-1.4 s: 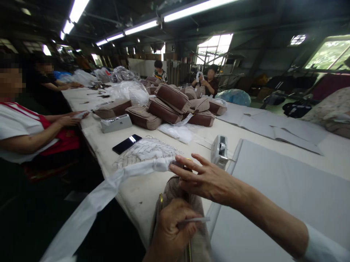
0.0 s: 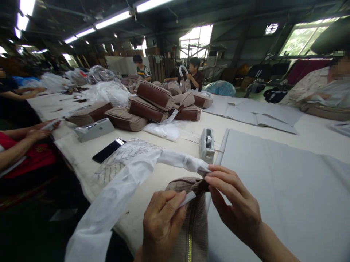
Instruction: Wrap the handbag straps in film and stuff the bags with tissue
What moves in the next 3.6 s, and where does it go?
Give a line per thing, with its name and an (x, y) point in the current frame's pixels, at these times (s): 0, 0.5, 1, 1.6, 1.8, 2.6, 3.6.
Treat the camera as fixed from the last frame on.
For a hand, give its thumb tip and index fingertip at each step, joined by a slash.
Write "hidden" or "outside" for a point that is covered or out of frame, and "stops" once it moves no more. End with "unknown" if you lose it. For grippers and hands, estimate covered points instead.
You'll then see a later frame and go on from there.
small white film sleeve: (188, 198) (195, 196) (197, 196) (184, 205) (181, 202) (182, 199) (185, 196)
left hand: (181, 204)/(187, 195) (188, 200)/(195, 194) (188, 205)/(197, 198) (187, 203)/(194, 198) (185, 202)/(189, 194) (184, 201)/(189, 193) (183, 207)/(193, 204)
right hand: (215, 190)/(206, 183) (208, 199)/(200, 193) (204, 198)/(197, 193) (199, 193)/(191, 198) (197, 191)/(192, 197) (194, 189)/(195, 198) (194, 192)/(189, 193)

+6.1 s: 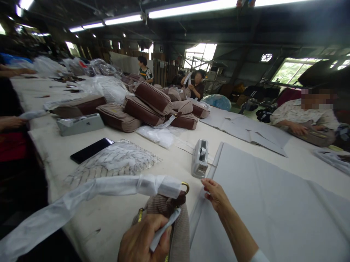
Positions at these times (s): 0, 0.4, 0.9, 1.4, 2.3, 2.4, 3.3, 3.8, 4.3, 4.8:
taupe handbag with wrapped strap: (170, 237) (160, 250) (157, 254) (160, 255) outside outside outside outside outside outside
small white film sleeve: (166, 228) (177, 218) (174, 220) (176, 217) (179, 221) (181, 221) (176, 235) (178, 238) (186, 239) (175, 249)
strip of clear tape: (205, 179) (183, 219) (177, 222) (175, 224) (184, 228) (184, 228) hidden hidden hidden hidden
left hand: (168, 230)/(169, 227) (172, 229)/(178, 222) (167, 228)/(173, 225) (171, 225)/(175, 226) (173, 225)/(168, 242) (174, 226)/(168, 242) (180, 234)/(179, 230) (180, 240)/(177, 248) (180, 243)/(181, 253) (176, 240)/(179, 252)
right hand: (202, 178)/(205, 182) (185, 226)/(193, 240) (176, 226)/(185, 236) (176, 229)/(185, 236) (189, 236)/(192, 240) (189, 236)/(193, 241) (186, 237)/(183, 240) (183, 236)/(179, 245) (179, 231)/(181, 236) (190, 230)/(186, 253)

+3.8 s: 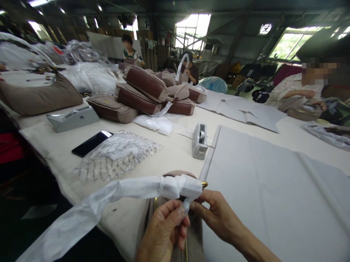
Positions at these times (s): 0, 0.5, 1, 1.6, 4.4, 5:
taupe handbag with wrapped strap: (176, 227) (161, 230) (151, 231) (152, 241) (160, 212) (173, 218)
small white film sleeve: (186, 205) (192, 205) (184, 214) (181, 212) (185, 189) hidden
small white film sleeve: hidden hidden hidden hidden (159, 229) (164, 172)
left hand: (188, 206)/(185, 213) (188, 208)/(189, 217) (184, 207)/(187, 215) (186, 207)/(188, 217) (155, 233)/(158, 227) (157, 177)/(160, 176)
right hand: (189, 204)/(187, 211) (185, 201)/(187, 205) (196, 198)/(193, 215) (180, 204)/(183, 210) unknown

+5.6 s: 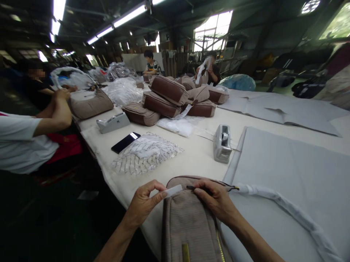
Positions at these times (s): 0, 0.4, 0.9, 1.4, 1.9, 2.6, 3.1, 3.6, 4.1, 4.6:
taupe handbag with wrapped strap: (190, 229) (192, 229) (191, 230) (190, 227) (191, 224) (190, 222) (190, 221) (189, 220) (184, 222) (184, 219)
small white film sleeve: (173, 191) (177, 190) (179, 186) (181, 186) (187, 185) (195, 174) (193, 178) (194, 180) (185, 179) (182, 178)
left hand: (166, 191)/(166, 194) (171, 192)/(171, 194) (177, 188)/(179, 191) (173, 189)/(180, 183) (184, 186)/(188, 183) (195, 173)/(194, 166) (195, 178)/(195, 184) (197, 184)/(199, 187) (191, 180)/(190, 180) (190, 176)/(186, 180)
right hand: (195, 188)/(193, 191) (195, 189)/(194, 192) (195, 188)/(194, 192) (194, 188)/(194, 191) (202, 183)/(196, 175) (199, 182)/(203, 191) (204, 187)/(197, 184) (200, 185)/(199, 191) (191, 186)/(192, 193) (186, 181)/(190, 190)

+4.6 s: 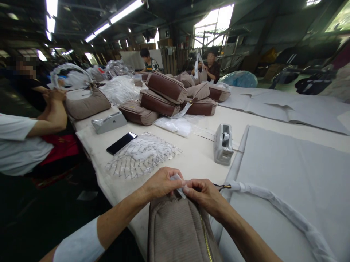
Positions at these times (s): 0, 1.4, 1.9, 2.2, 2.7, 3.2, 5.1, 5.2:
taupe handbag with wrapped strap: (179, 233) (173, 240) (170, 245) (176, 242) (182, 219) (182, 213) (176, 242) (176, 245)
small white film sleeve: (178, 185) (171, 193) (172, 202) (177, 204) (175, 201) (173, 200) (177, 204) (178, 204)
strip of clear tape: hidden hidden hidden (234, 151) (233, 148) (227, 147) (169, 205) (170, 205)
left hand: (187, 183)/(183, 187) (173, 199)/(176, 195) (175, 195)/(173, 198) (175, 206)/(174, 205) (178, 199)/(172, 207) (176, 198)/(171, 205) (172, 208)/(175, 216) (172, 207)/(175, 214)
right hand: (183, 189)/(188, 198) (183, 199)/(178, 203) (182, 212)/(171, 205) (182, 214)/(174, 210) (237, 147)/(238, 149) (231, 147)/(234, 150) (176, 211)/(182, 216) (176, 210)/(182, 214)

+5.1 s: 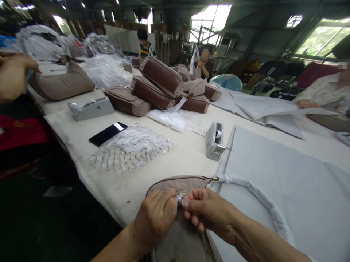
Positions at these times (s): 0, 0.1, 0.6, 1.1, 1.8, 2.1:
taupe handbag with wrapped strap: (180, 233) (181, 236) (181, 243) (180, 247) (176, 247) (174, 248)
small white film sleeve: (180, 197) (181, 197) (174, 200) (180, 200) (171, 199) (170, 198)
left hand: (174, 201)/(178, 208) (174, 200)/(178, 206) (180, 200)/(175, 204) (182, 198)/(174, 203) (180, 194)/(172, 200) (176, 194)/(172, 200)
right hand: (180, 204)/(185, 208) (181, 203)/(186, 207) (176, 205)/(180, 208) (175, 202)/(181, 205) (177, 201)/(174, 194) (175, 200)/(172, 191)

